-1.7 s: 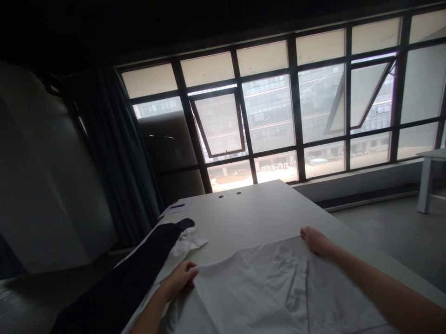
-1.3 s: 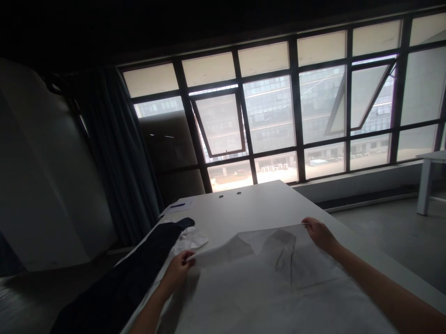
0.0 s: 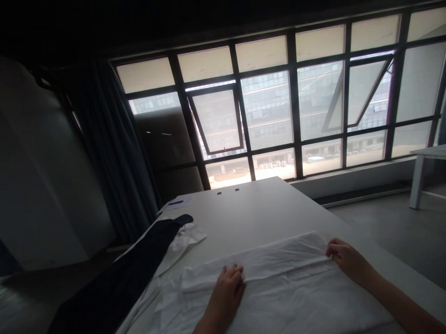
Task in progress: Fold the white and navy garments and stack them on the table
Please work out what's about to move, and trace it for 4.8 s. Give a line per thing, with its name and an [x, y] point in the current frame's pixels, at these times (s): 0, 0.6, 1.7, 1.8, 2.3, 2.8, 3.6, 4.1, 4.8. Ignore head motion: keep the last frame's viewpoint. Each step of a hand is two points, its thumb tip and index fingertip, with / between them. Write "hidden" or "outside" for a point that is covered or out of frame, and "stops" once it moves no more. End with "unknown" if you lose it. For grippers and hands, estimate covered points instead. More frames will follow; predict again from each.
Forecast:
white shirt: [275, 297] [275, 296] [269, 297] [268, 297] [268, 296] [268, 296] [267, 294] [267, 291] [264, 290]
left hand: [242, 285]/[246, 285] [249, 289]/[248, 274] unknown
right hand: [334, 254]/[330, 258] [314, 257]/[306, 246] unknown

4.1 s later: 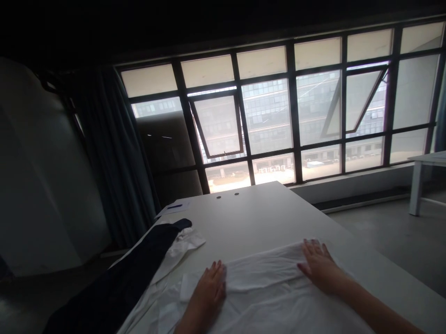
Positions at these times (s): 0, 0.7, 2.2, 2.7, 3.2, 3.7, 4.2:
left hand: [224, 283]/[224, 266] [238, 300]/[234, 273] [248, 313]/[239, 276] [244, 314]/[237, 278] [253, 308]/[256, 300] [258, 328]/[265, 301] [255, 330]/[258, 296]
right hand: [296, 265]/[298, 247] [273, 266]/[273, 248] [277, 281]/[271, 262] [272, 291]/[265, 271] [267, 300]/[258, 277] [273, 291]/[265, 269] [303, 252]/[302, 243]

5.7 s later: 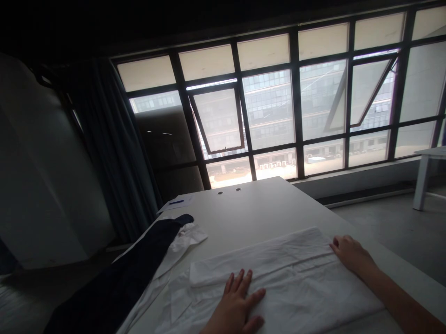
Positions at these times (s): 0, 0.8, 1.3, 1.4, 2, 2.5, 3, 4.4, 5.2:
right hand: [332, 243]/[336, 247] [331, 244]/[338, 250] [332, 243]/[339, 247] [330, 242]/[333, 243] [289, 306]/[275, 272] [290, 275]/[287, 256] [291, 279]/[287, 263] [289, 266]/[286, 246] [279, 284]/[273, 261]

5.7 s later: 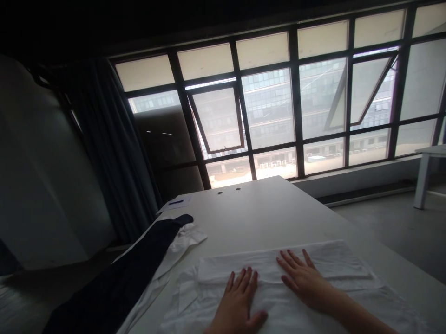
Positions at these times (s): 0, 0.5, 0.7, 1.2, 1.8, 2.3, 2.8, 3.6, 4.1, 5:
white shirt: [272, 292] [273, 293] [272, 290] [261, 276] [265, 275] [268, 276] [269, 275] [269, 275] [271, 280] [267, 266]
left hand: [264, 317]/[257, 273] [261, 309]/[254, 274] [261, 308]/[254, 274] [253, 310]/[243, 275] [260, 310]/[259, 276] [231, 300]/[244, 287] outside/[245, 307] unknown
right hand: [284, 276]/[276, 257] [306, 267]/[301, 249] [276, 326]/[261, 296] [287, 293]/[276, 257] [276, 284]/[272, 261] [321, 278]/[302, 261] [330, 324]/[304, 289] [320, 318]/[311, 313] [321, 313]/[315, 307] [293, 259]/[297, 264]

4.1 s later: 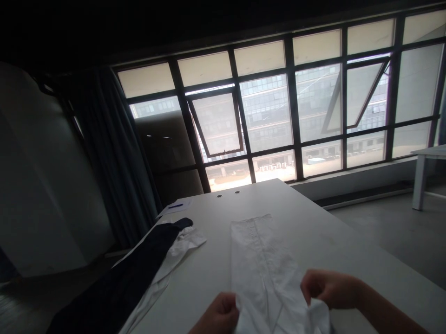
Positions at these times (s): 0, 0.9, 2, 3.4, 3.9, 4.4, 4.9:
white shirt: [267, 281] [264, 268] [265, 267] [255, 256] [247, 248] stops
right hand: [314, 312]/[310, 307] [290, 261]/[294, 266] [293, 256]/[295, 258] [278, 273]/[271, 266] [292, 261]/[291, 261] [289, 265]/[287, 263] [290, 261]/[287, 258]

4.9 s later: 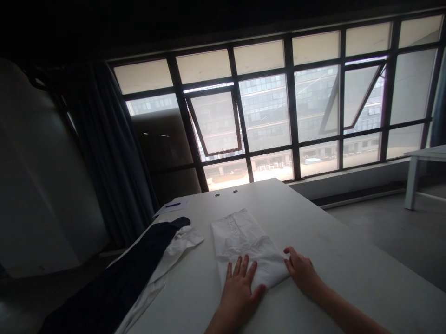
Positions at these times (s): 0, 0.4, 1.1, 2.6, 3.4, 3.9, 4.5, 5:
white shirt: [245, 247] [248, 250] [253, 257] [247, 266] [254, 262] [256, 262] [264, 260] [263, 260]
left hand: [264, 284]/[257, 261] [265, 291]/[255, 263] outside/[290, 297] [287, 318]/[278, 301] [258, 286]/[261, 274] [235, 265]/[233, 273] [239, 267]/[236, 274] [239, 270]/[239, 270]
right hand: [287, 259]/[284, 256] [286, 263]/[285, 263] [290, 254]/[286, 256] [273, 283]/[264, 269] [270, 287]/[264, 264] [278, 289]/[268, 262] outside/[247, 326] [251, 332]/[243, 324]

